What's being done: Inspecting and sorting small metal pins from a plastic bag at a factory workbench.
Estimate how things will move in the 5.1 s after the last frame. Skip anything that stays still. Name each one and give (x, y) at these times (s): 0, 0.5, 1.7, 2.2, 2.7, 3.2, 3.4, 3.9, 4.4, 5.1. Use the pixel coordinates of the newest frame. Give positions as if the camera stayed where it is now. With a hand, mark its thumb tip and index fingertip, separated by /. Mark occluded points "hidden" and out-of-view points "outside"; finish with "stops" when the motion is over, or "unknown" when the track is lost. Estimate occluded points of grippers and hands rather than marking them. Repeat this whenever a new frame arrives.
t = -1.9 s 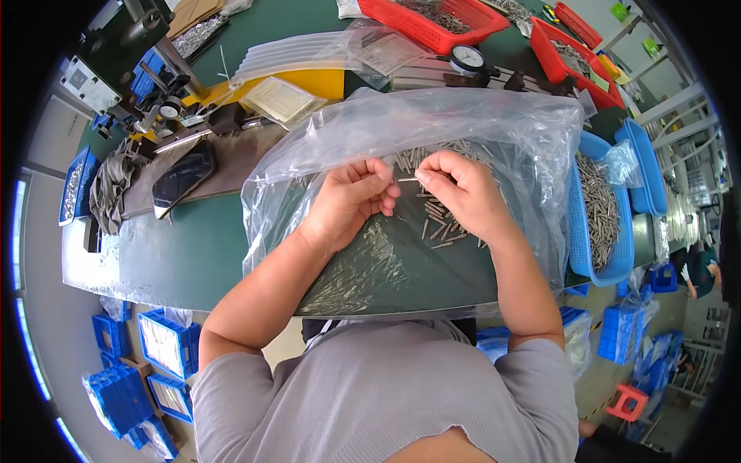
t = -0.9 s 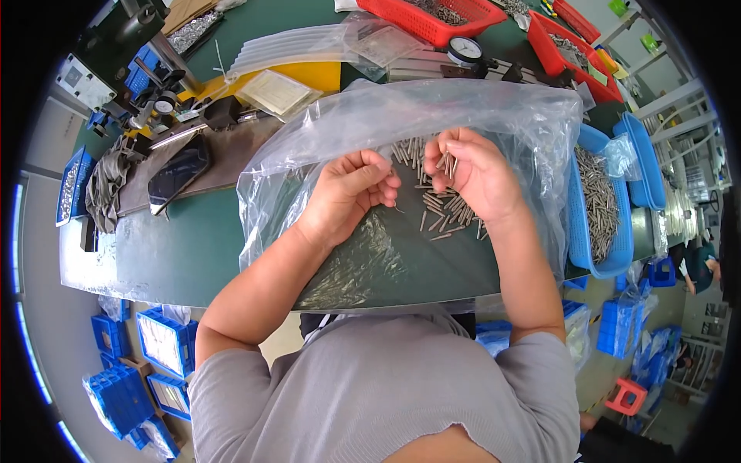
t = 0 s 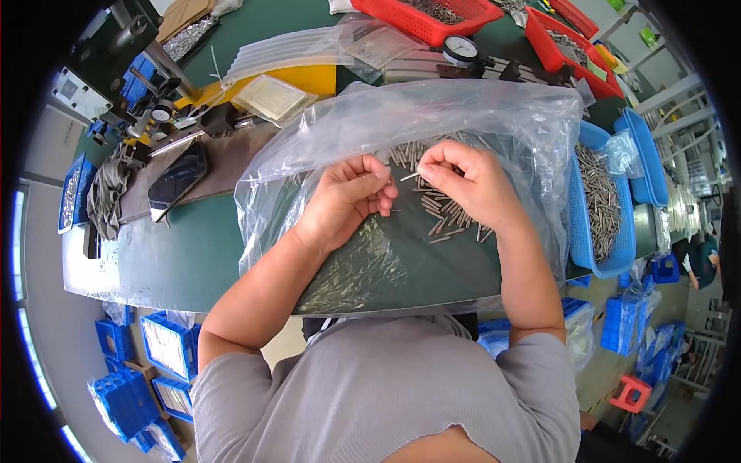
left hand: (382, 171)/(384, 176) (384, 175)/(388, 179) (375, 165)/(381, 172) (382, 169)/(385, 175) (386, 177)/(390, 179) (390, 176)/(393, 178) (374, 180)/(376, 180) (383, 175)/(384, 177) (383, 169)/(385, 175) (371, 160)/(377, 164)
right hand: (426, 173)/(429, 171) (415, 173)/(420, 174) (426, 170)/(426, 175) (421, 170)/(423, 171) (415, 169)/(415, 170) (408, 181)/(408, 183) (429, 169)/(434, 168) (610, 182)/(610, 176) (487, 237)/(482, 214) (417, 198)/(412, 187)

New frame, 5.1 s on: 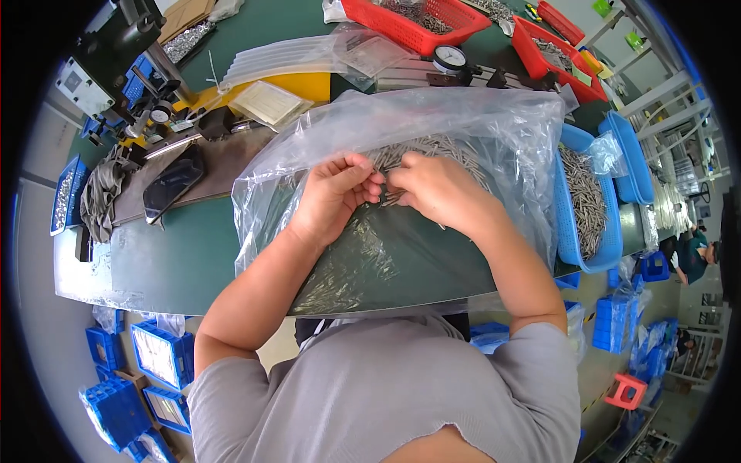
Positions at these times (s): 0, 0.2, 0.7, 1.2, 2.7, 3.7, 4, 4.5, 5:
right hand: (408, 200)/(403, 189) (407, 197)/(405, 189) (409, 192)/(411, 190) (406, 191)/(407, 184) (387, 173)/(385, 174) (385, 191)/(387, 185) (389, 194)/(387, 187) (396, 173)/(390, 161) (394, 172)/(389, 164)

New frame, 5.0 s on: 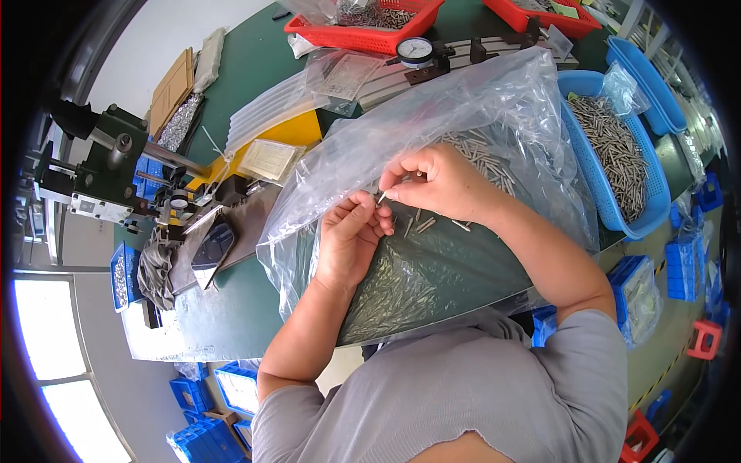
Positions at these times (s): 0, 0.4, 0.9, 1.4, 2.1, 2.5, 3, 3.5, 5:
small metal pin: hidden hidden hidden hidden (393, 214) (384, 199) (383, 196) (379, 192) hidden
right hand: (397, 193)/(391, 186) (383, 189)/(379, 191) (387, 190)/(387, 191) (417, 196)/(414, 192) (408, 211)/(410, 204) (398, 197)/(399, 187) (388, 185)/(385, 180) (388, 185)/(388, 183) (400, 204)/(403, 195)

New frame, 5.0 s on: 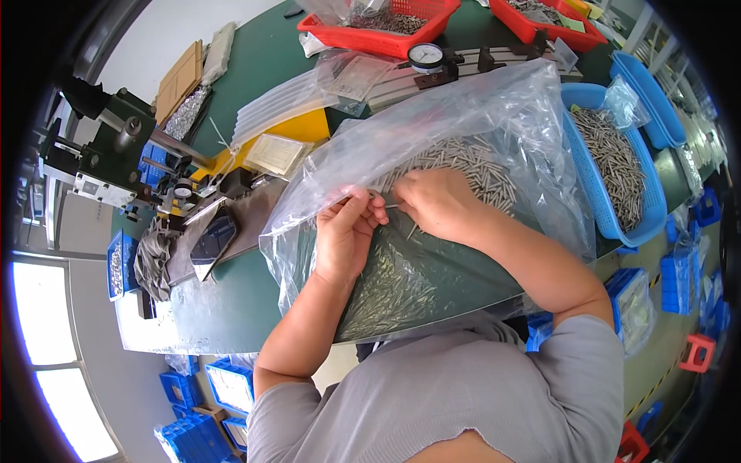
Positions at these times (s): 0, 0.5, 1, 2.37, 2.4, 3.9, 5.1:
left hand: (359, 192)/(368, 193) (369, 198)/(375, 197) (373, 198)/(380, 199) (377, 205)/(381, 206) (378, 206)/(382, 207) (370, 195)/(374, 201) (377, 202)/(384, 205)
right hand: (403, 206)/(407, 197) (396, 187)/(400, 183) (388, 194)/(391, 198) (398, 212)/(402, 206) (397, 212)/(402, 206) (415, 207)/(409, 199) (393, 203)/(395, 202)

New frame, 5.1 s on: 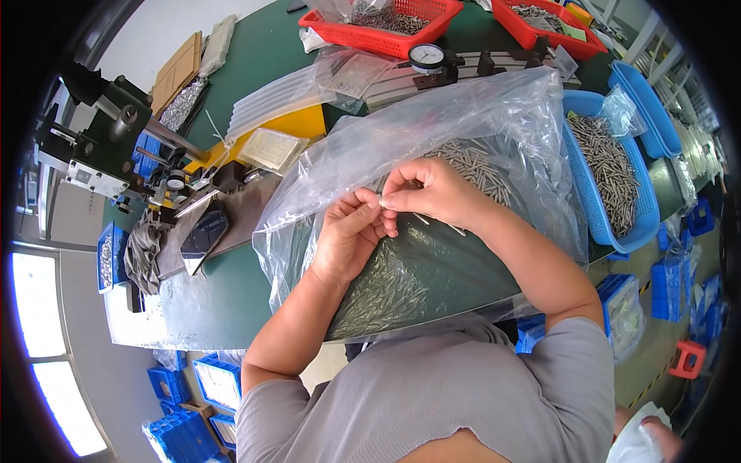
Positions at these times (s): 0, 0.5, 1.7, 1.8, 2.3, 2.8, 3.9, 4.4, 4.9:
small metal pin: hidden hidden hidden hidden hidden hidden (399, 176) (386, 189) (387, 185)
left hand: (371, 199)/(379, 203) (364, 194)/(371, 195) (368, 196)/(376, 199) (370, 197)/(377, 199) (370, 198)/(377, 202) (372, 188)/(377, 187) (368, 182)/(375, 183) (375, 189)/(381, 188) (373, 190)/(378, 190)
right hand: (387, 201)/(390, 200) (412, 156)/(404, 163) (396, 183)/(393, 187) (393, 187)/(390, 189) (387, 200)/(388, 203) (412, 160)/(404, 170) (407, 166)/(401, 169) (393, 183)/(390, 185) (400, 176)/(400, 173)

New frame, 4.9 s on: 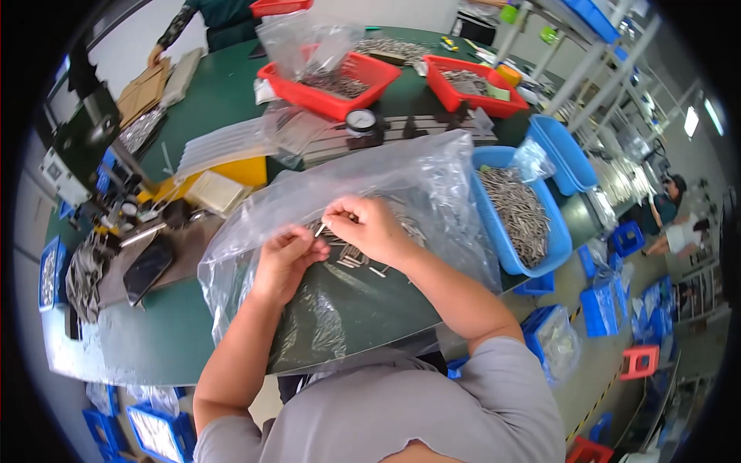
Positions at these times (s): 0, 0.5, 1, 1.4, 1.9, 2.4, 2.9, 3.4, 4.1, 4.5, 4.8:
large clear plastic bag: (353, 233) (353, 233) (353, 233) (349, 223) (338, 225) (345, 231) stops
pile of small metal pins: (370, 234) (370, 234) (370, 234) (370, 234) (370, 234) (365, 233) (365, 237) (358, 242) stops
left hand: (307, 233)/(311, 234) (319, 228)/(320, 232) (316, 228)/(318, 230) (302, 218)/(303, 217) (298, 204)/(301, 204) (308, 216)/(310, 215) (312, 223)/(311, 223) (318, 234)/(319, 235) (329, 245)/(331, 245) (331, 246)/(333, 247) (335, 249)/(335, 250)
right hand: (331, 221)/(332, 219) (524, 177)/(525, 175) (429, 216)/(424, 205) (369, 187)/(373, 165) (385, 183)/(375, 152) (355, 222)/(354, 190) (334, 276)/(321, 236) (357, 272)/(355, 263) (358, 246)/(350, 240) (360, 247)/(356, 243) (359, 250)/(355, 246)

